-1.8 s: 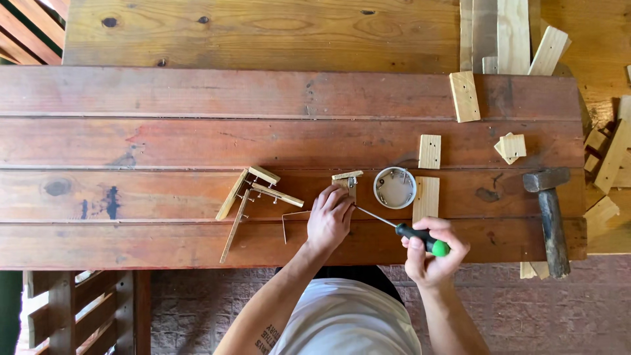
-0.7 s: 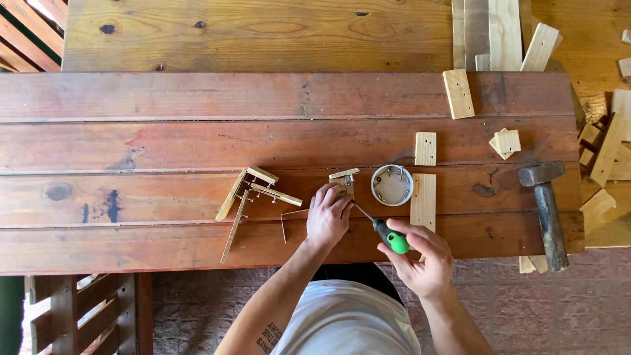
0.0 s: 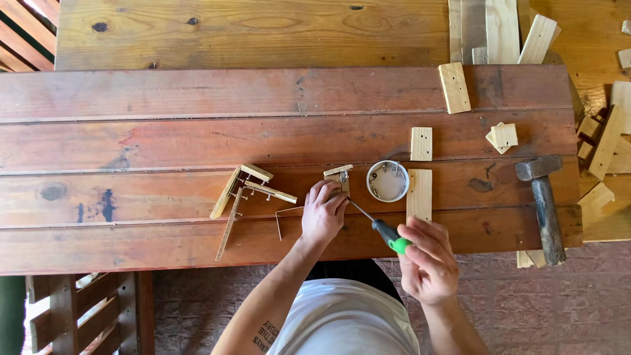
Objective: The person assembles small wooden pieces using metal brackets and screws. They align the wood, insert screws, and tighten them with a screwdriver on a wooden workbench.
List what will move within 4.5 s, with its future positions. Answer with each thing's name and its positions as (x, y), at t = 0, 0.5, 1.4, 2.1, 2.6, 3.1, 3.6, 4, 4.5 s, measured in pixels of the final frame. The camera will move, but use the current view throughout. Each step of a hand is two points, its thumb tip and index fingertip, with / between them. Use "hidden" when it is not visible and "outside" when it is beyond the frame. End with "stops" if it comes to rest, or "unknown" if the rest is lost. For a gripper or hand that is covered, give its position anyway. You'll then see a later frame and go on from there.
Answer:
green and black screwdriver: (378, 225) (383, 229) (380, 203) (362, 197) (362, 197) (363, 203) (444, 187) (406, 199) (392, 194)
right hand: (396, 254)/(405, 249) (393, 264)/(409, 256) (386, 233)/(390, 229) (354, 208)/(358, 205) (370, 197)/(368, 194) (357, 225)/(372, 214) (466, 205)/(490, 193) (419, 207)/(434, 194) (400, 203)/(425, 185)

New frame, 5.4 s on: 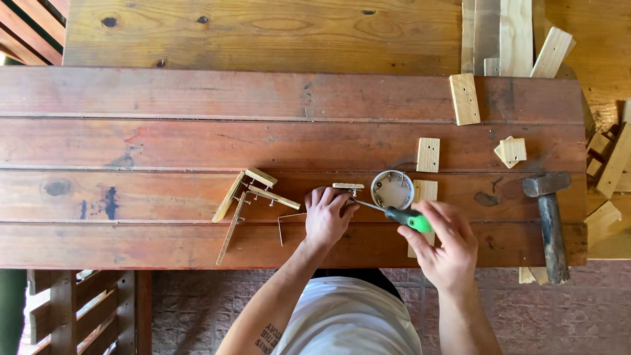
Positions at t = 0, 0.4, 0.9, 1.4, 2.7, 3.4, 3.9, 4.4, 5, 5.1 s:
green and black screwdriver: (389, 212) (384, 214) (385, 208) (387, 210) (411, 217) (375, 209) (379, 196) stops
pale drilled wooden block: (348, 185) (348, 185) (348, 185) (348, 185) (348, 185) (348, 185) (348, 185) (348, 185) (370, 179) (379, 178)
left hand: (356, 208)/(350, 196) (355, 208)/(350, 196) (356, 208)/(350, 196) (356, 207)/(350, 196) (353, 204)/(352, 201) (355, 208)/(347, 205) (352, 209)/(348, 205) (355, 206)/(351, 202) (340, 206)/(341, 197) (329, 205)/(336, 202)
right hand: (403, 227)/(419, 205) (395, 231)/(403, 217) (410, 222)/(402, 214) (409, 223)/(409, 213) (421, 253)/(443, 252) (371, 235)/(384, 230) (354, 210)/(359, 206) (385, 201)/(391, 191) (371, 193)/(375, 185) (371, 195)/(385, 183)

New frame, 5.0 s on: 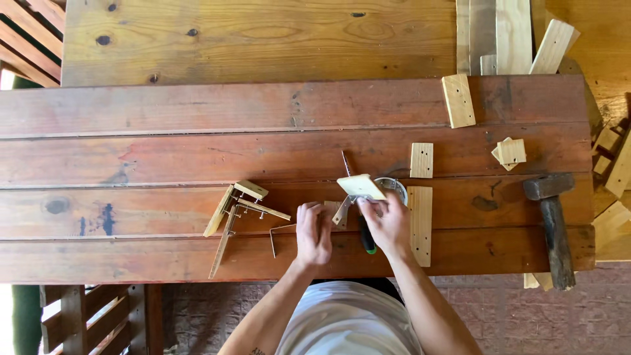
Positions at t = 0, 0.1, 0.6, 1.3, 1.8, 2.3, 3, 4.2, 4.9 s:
green and black screwdriver: (361, 215) (361, 215) (361, 215) (394, 233) (375, 277) (354, 270) (349, 265) (339, 275) (342, 271)
pale drilled wooden block: (361, 188) (370, 187) (354, 224) (340, 219) (334, 222) stops
metal L-bracket: (344, 207) (348, 209) (335, 220) (332, 209) (323, 212) stops
right hand: (362, 203)/(366, 194) (362, 204)/(377, 192) (343, 245)/(346, 237) (403, 249)/(418, 239) (405, 286)/(416, 267) (386, 284)/(394, 265) (382, 284)/(384, 268) (372, 304)/(381, 297) (389, 287)/(393, 285)

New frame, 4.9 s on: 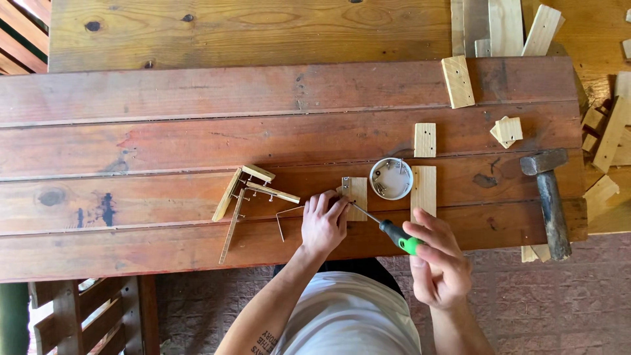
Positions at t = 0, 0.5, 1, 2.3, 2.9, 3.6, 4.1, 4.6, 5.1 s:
green and black screwdriver: (385, 226) (414, 223) (377, 208) (409, 210) (386, 202) (364, 203) (364, 195) (365, 196) (372, 201)
left hand: (346, 206)/(348, 197) (343, 204)/(340, 205) (342, 208)/(339, 208) (332, 203)/(325, 189) (336, 201)/(334, 188) stops
right hand: (414, 254)/(420, 249) (440, 254)/(461, 246) (382, 236)/(395, 235) (442, 232)/(445, 217) (413, 218)/(414, 211) (375, 227)/(380, 203) (384, 212)/(379, 206) (385, 213)/(381, 208) (389, 221)/(392, 210)

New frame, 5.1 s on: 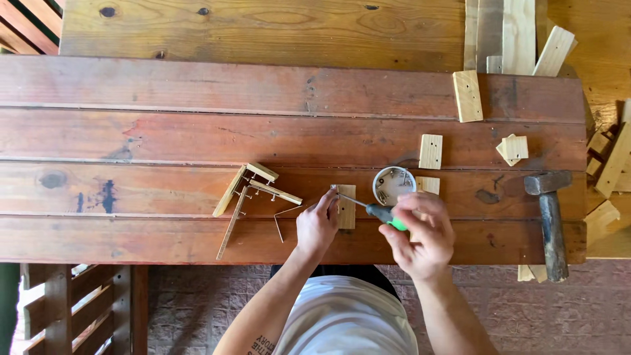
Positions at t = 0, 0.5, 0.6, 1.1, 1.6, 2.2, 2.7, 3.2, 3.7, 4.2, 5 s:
green and black screwdriver: (372, 209) (414, 218) (411, 213) (378, 235) (375, 209) stops
pale drilled wooden block: (344, 206) (344, 206) (344, 206) (344, 206) (344, 206) (344, 206) (344, 206) (342, 209) (402, 218) (438, 199) (431, 145)
small drilled wooden block: hidden hidden hidden (330, 205) (330, 205) (330, 205) (331, 207) (332, 208) (378, 212) (427, 216) (426, 217)
metal L-bracket: (334, 192) (334, 192) (334, 192) (334, 192) (336, 198) (300, 214) (272, 217) stops
left hand: (336, 202)/(337, 190) (336, 204)/(333, 202) (342, 205)/(340, 204) (387, 204)/(389, 201) (346, 212)/(328, 220) (301, 239)/(300, 250) (279, 240)/(275, 257) (333, 221)/(327, 205) (397, 233)/(392, 212) (455, 215)/(442, 195) (357, 225)/(351, 201)
right hand: (387, 230)/(392, 220) (434, 246)/(454, 242) (434, 246)/(455, 245) (379, 243)/(389, 235) (372, 218)/(375, 212) (324, 211)/(320, 211) (300, 211)/(307, 211) (345, 219)/(357, 204) (413, 234)/(418, 223) (450, 206)/(449, 196) (374, 211)/(376, 203)

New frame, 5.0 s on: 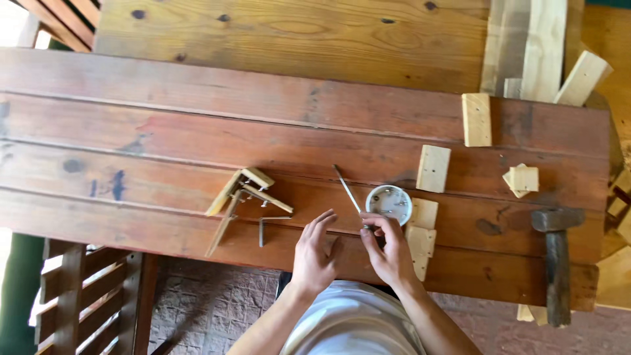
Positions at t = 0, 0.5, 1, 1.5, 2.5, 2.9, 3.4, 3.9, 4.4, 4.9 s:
green and black screwdriver: (362, 216) (362, 216) (362, 216) (362, 216) (362, 216) (369, 223) (416, 242) (384, 237) (374, 240) (375, 238)
small wooden corner assembly with bracket: (240, 180) (240, 180) (237, 172) (292, 190) (323, 211) (324, 209) (331, 197) stops
left hand: (341, 241)/(338, 216) (206, 211)/(198, 196) (214, 201)/(218, 180) (288, 199)/(288, 184) (316, 236)/(319, 233) (323, 234)/(326, 227) (333, 221)/(336, 216) stops
right hand: (362, 229)/(365, 220) (274, 191)/(278, 185) (255, 175)/(258, 168) (313, 197)/(320, 186) (327, 236)/(323, 226) (364, 239)/(375, 227) (420, 252)/(446, 248) (391, 233)/(411, 232) (373, 234)/(402, 237) (373, 234)/(402, 238)

